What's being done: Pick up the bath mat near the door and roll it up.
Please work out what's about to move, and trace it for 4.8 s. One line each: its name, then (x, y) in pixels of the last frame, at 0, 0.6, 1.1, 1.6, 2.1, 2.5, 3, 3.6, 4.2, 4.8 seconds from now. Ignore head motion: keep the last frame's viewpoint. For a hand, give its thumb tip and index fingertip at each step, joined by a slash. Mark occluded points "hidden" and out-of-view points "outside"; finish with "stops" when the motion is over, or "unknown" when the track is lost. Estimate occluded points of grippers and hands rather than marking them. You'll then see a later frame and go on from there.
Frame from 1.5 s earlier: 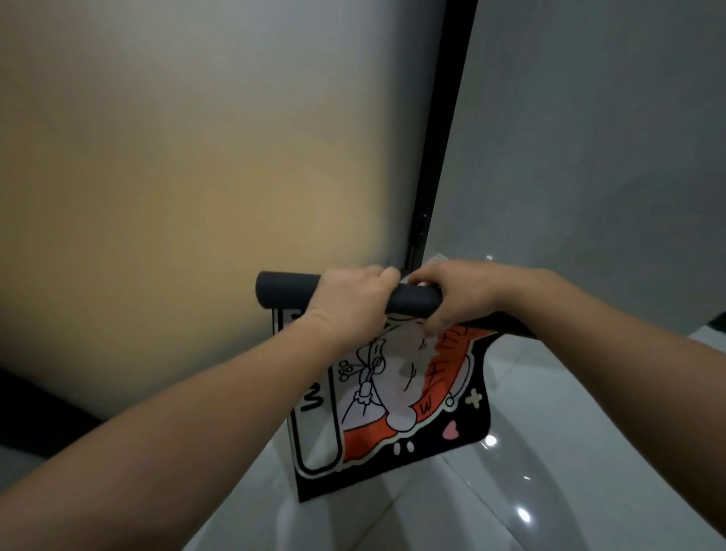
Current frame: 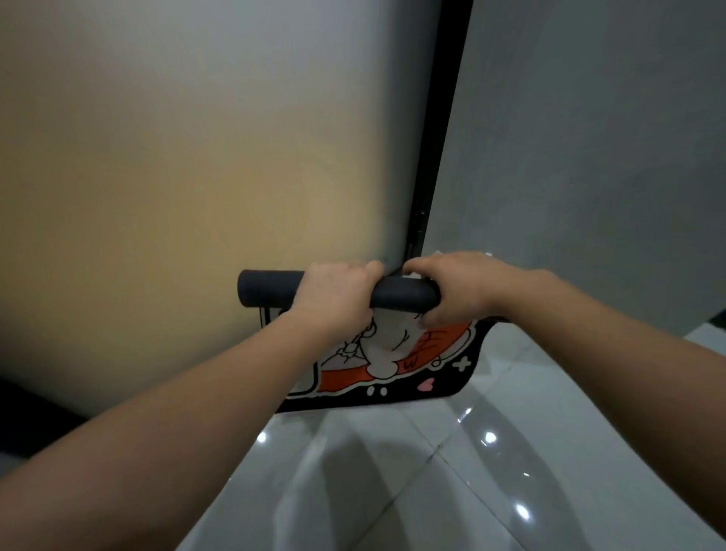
cartoon-print bath mat with dark backing: (386, 318) (392, 307) (393, 301) (394, 303) (389, 304) (396, 301) (391, 301) (383, 299) (379, 296) (345, 319)
left hand: (369, 293)/(377, 277) (368, 309)/(372, 288) (374, 329)/(380, 293) (374, 309)/(381, 281) (369, 309)/(371, 285) (385, 337)/(377, 306) (374, 313)/(378, 285) (363, 305)/(369, 282) (354, 305)/(359, 282) (318, 351)/(319, 326)
right hand: (421, 322)/(410, 288) (414, 306)/(404, 278) (422, 291)/(412, 277) (422, 324)/(410, 300) (411, 326)/(401, 287) (414, 302)/(411, 282) (415, 334)/(402, 305) (403, 329)/(396, 294) (407, 317)/(397, 292) (383, 329)/(366, 308)

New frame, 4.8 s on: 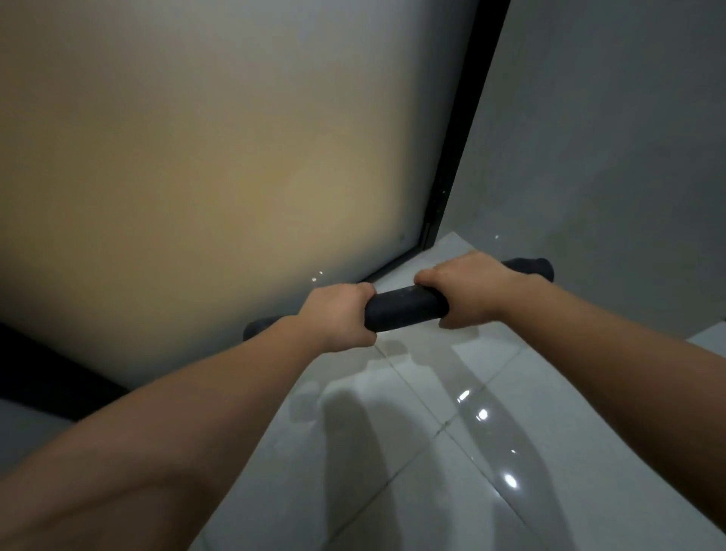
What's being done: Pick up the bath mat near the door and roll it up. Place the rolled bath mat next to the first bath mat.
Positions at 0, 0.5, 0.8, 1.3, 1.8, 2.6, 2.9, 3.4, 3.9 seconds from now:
cartoon-print bath mat with dark backing: (403, 307) (334, 352) (225, 409) outside outside outside outside outside outside
left hand: (374, 334)/(375, 310) (306, 388)/(308, 365) (186, 473)/(186, 430) outside outside outside outside outside outside
right hand: (440, 320)/(425, 299) (382, 360)/(358, 328) (295, 383)/(238, 356) outside outside outside outside outside outside

